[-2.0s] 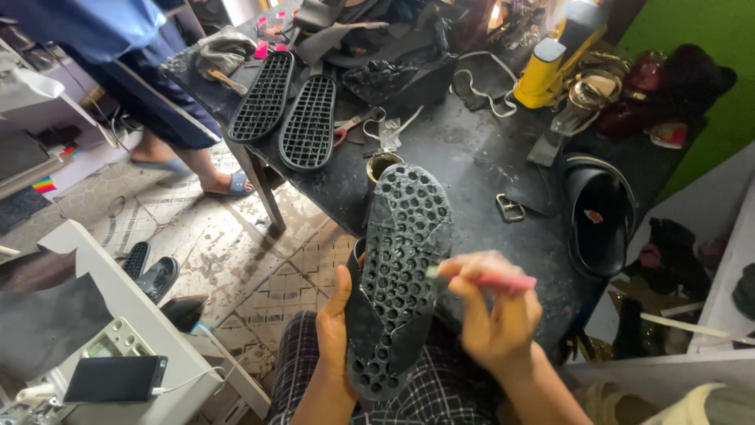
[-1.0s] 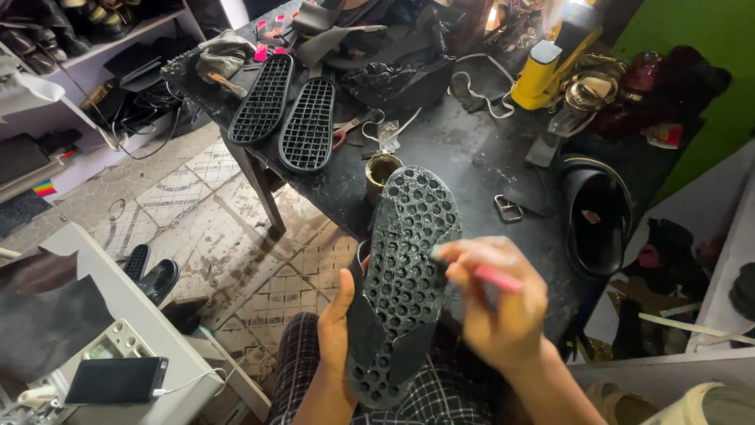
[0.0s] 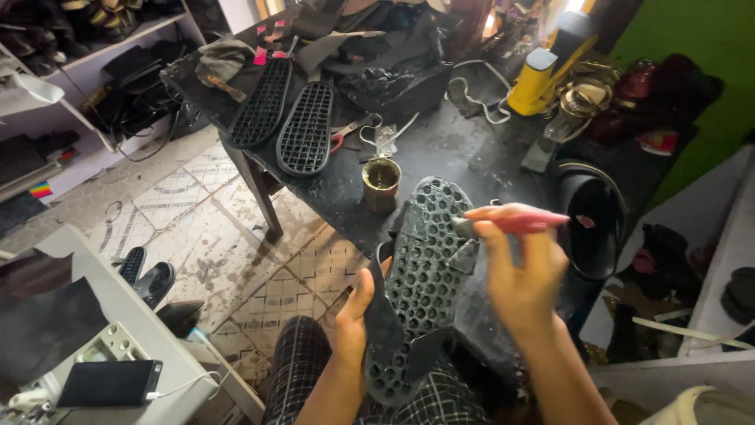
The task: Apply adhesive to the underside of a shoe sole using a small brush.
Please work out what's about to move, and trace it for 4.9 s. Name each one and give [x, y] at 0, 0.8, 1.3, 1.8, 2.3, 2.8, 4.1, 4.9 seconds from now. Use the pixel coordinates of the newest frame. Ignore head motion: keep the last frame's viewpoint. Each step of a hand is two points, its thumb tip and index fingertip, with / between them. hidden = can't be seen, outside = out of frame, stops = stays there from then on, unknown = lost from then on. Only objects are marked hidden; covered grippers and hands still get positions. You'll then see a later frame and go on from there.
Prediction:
black sandal with honeycomb sole: [421, 289] [499, 212] [475, 208] stops
small red-handled brush: [511, 220] [656, 303] [582, 273] [546, 271] [445, 257] [436, 256] [474, 233] [475, 251]
small open tin of adhesive: [380, 184] [380, 184] [380, 184] [387, 178] [419, 239] stops
left hand: [362, 270]/[401, 255] [430, 187]/[470, 198] [406, 219]/[415, 218] [409, 193]/[372, 169] [427, 264]/[397, 218] [433, 269]/[400, 224] [418, 273]/[398, 227] [425, 272]/[403, 224]
right hand: [485, 221]/[488, 216] [661, 300]/[649, 288] [570, 264]/[566, 256] [534, 268]/[552, 258] [437, 257]/[439, 242] [426, 261]/[431, 246] [501, 223]/[494, 224] [503, 236]/[489, 248]

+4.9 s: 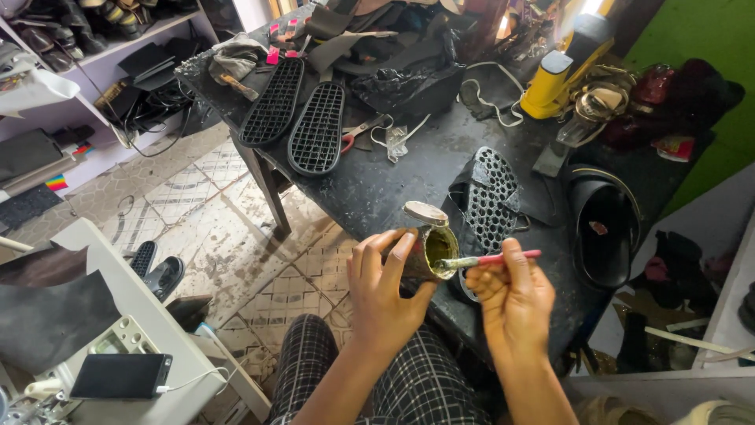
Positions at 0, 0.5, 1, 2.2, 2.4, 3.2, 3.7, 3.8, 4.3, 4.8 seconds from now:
black sandal with honeycomb sole: [486, 218] [486, 218] [486, 218] [512, 216] [513, 226] [465, 246] [462, 249] [462, 247] [457, 249] [451, 251]
small red-handled brush: [486, 260] [542, 184] hidden [599, 277] [589, 279] [496, 268] [507, 264] [493, 268] [489, 274] [480, 315]
small open tin of adhesive: [432, 250] [424, 250] [401, 198] [402, 191] stops
left hand: [434, 281]/[413, 232] [427, 273]/[407, 234] [422, 215]/[385, 188] [462, 203]/[496, 187] [443, 214]/[487, 202] [402, 238]/[462, 244] [396, 237]/[445, 217] [396, 242]/[448, 230] [397, 238]/[456, 238] [393, 233]/[440, 212]
right hand: [515, 245]/[500, 257] [578, 201]/[564, 203] outside [604, 275]/[590, 269] [576, 274]/[565, 263] [476, 268]/[476, 263] [487, 266]/[486, 258] [475, 268]/[476, 261] [469, 269]/[471, 264] [459, 308]/[468, 298]

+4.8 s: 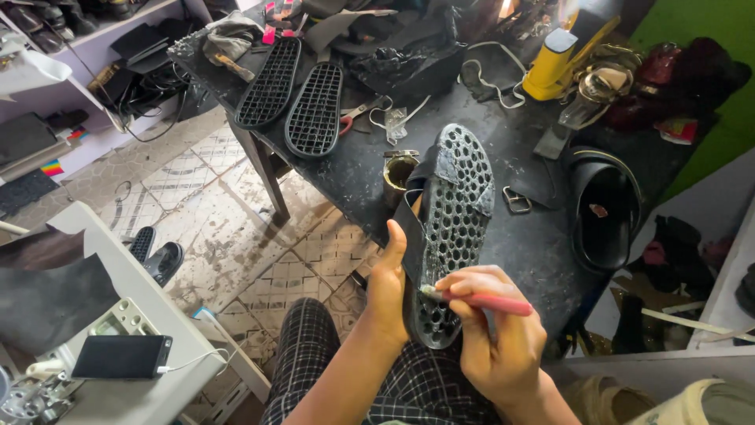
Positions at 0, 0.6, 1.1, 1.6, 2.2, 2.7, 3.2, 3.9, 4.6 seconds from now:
black sandal with honeycomb sole: [447, 235] [451, 229] [448, 226] [448, 229] [443, 230] [446, 226] [449, 224] [445, 223] [440, 221]
small red-handled brush: [477, 300] [489, 298] [487, 305] [475, 298] [488, 332] [493, 312] [502, 293] [481, 338] [535, 320]
right hand: [455, 293]/[465, 283] [457, 295]/[465, 285] [455, 300]/[463, 288] [451, 291]/[462, 288] [459, 325]/[470, 316] [471, 316]/[475, 304] [475, 289]/[479, 274] [462, 327]/[457, 323] [487, 318]/[492, 306]

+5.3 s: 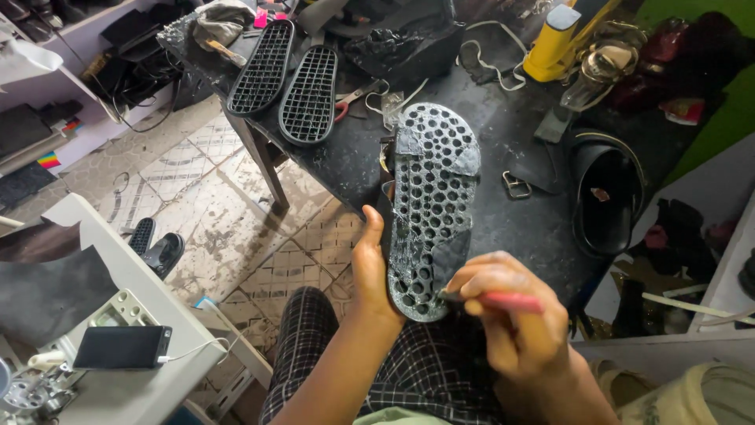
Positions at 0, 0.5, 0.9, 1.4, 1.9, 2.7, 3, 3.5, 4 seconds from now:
black sandal with honeycomb sole: [432, 210] [430, 215] [429, 217] [424, 214] [418, 207] [420, 206] [415, 214] [417, 212] [429, 217]
small red-handled brush: [493, 300] [481, 322] [461, 334] [597, 273] [508, 302] [527, 246] [489, 288] [502, 263] [511, 254]
left hand: [365, 205]/[406, 184] [369, 207]/[415, 194] [367, 208]/[407, 187] [362, 207]/[417, 200] [371, 202]/[410, 195] [357, 206]/[390, 170] [352, 208]/[386, 170] [352, 209]/[393, 181] [365, 209]/[406, 180]
right hand: [470, 300]/[474, 300] [464, 308]/[461, 304] [437, 319]/[440, 315] [564, 265]/[568, 261] [451, 309]/[467, 297] [501, 242]/[497, 235] [450, 304]/[453, 296] [459, 279]/[457, 271] [475, 255]/[475, 247]

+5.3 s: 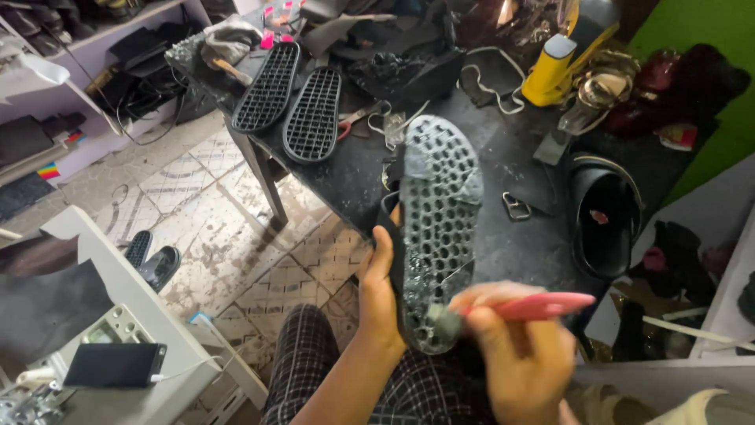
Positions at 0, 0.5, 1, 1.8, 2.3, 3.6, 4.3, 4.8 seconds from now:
black sandal with honeycomb sole: [435, 234] [428, 241] [428, 243] [461, 259] [462, 281] [457, 283] [475, 267] [525, 266]
small red-handled brush: [513, 309] [461, 336] [480, 311] [494, 250] [507, 224] [514, 254] [522, 273] [529, 293]
left hand: [374, 227]/[411, 199] [376, 233]/[414, 210] [373, 231]/[414, 208] [389, 241]/[434, 217] [401, 247]/[452, 229] [373, 252]/[427, 234] [376, 241]/[425, 221] [399, 243]/[448, 223]
right hand: [465, 314]/[470, 310] [443, 347]/[444, 343] [453, 341]/[455, 334] [460, 259]/[471, 255] [472, 235]/[478, 235] [486, 251]/[491, 249] [497, 261]/[507, 256] [502, 288]/[512, 286]

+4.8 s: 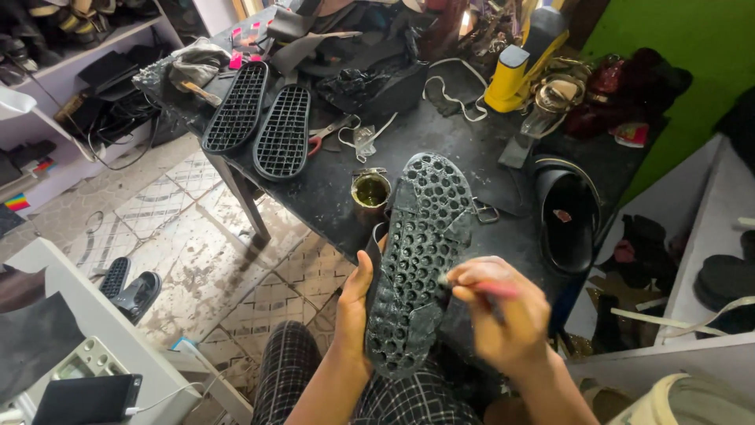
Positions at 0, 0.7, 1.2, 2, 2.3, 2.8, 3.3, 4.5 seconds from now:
black sandal with honeycomb sole: [415, 263] [462, 223] [439, 213] stops
small red-handled brush: [484, 286] [636, 279] [603, 258] [419, 266] [410, 265] [412, 283] [461, 246] hidden
small open tin of adhesive: [370, 196] [370, 196] [370, 196] [389, 250] [388, 261] [398, 262] [392, 257] [357, 205]
left hand: [359, 247]/[408, 224] [400, 213]/[406, 239] [370, 225]/[365, 221] [401, 265]/[365, 229] [401, 276]/[365, 239] [397, 280]/[376, 239] [397, 275]/[369, 235] [377, 224]/[340, 193]
right hand: [459, 283]/[467, 280] [635, 277]/[617, 266] [616, 259]/[612, 255] [404, 267]/[410, 252] [394, 267]/[401, 254] [407, 292]/[398, 275] [480, 232]/[474, 229] outside

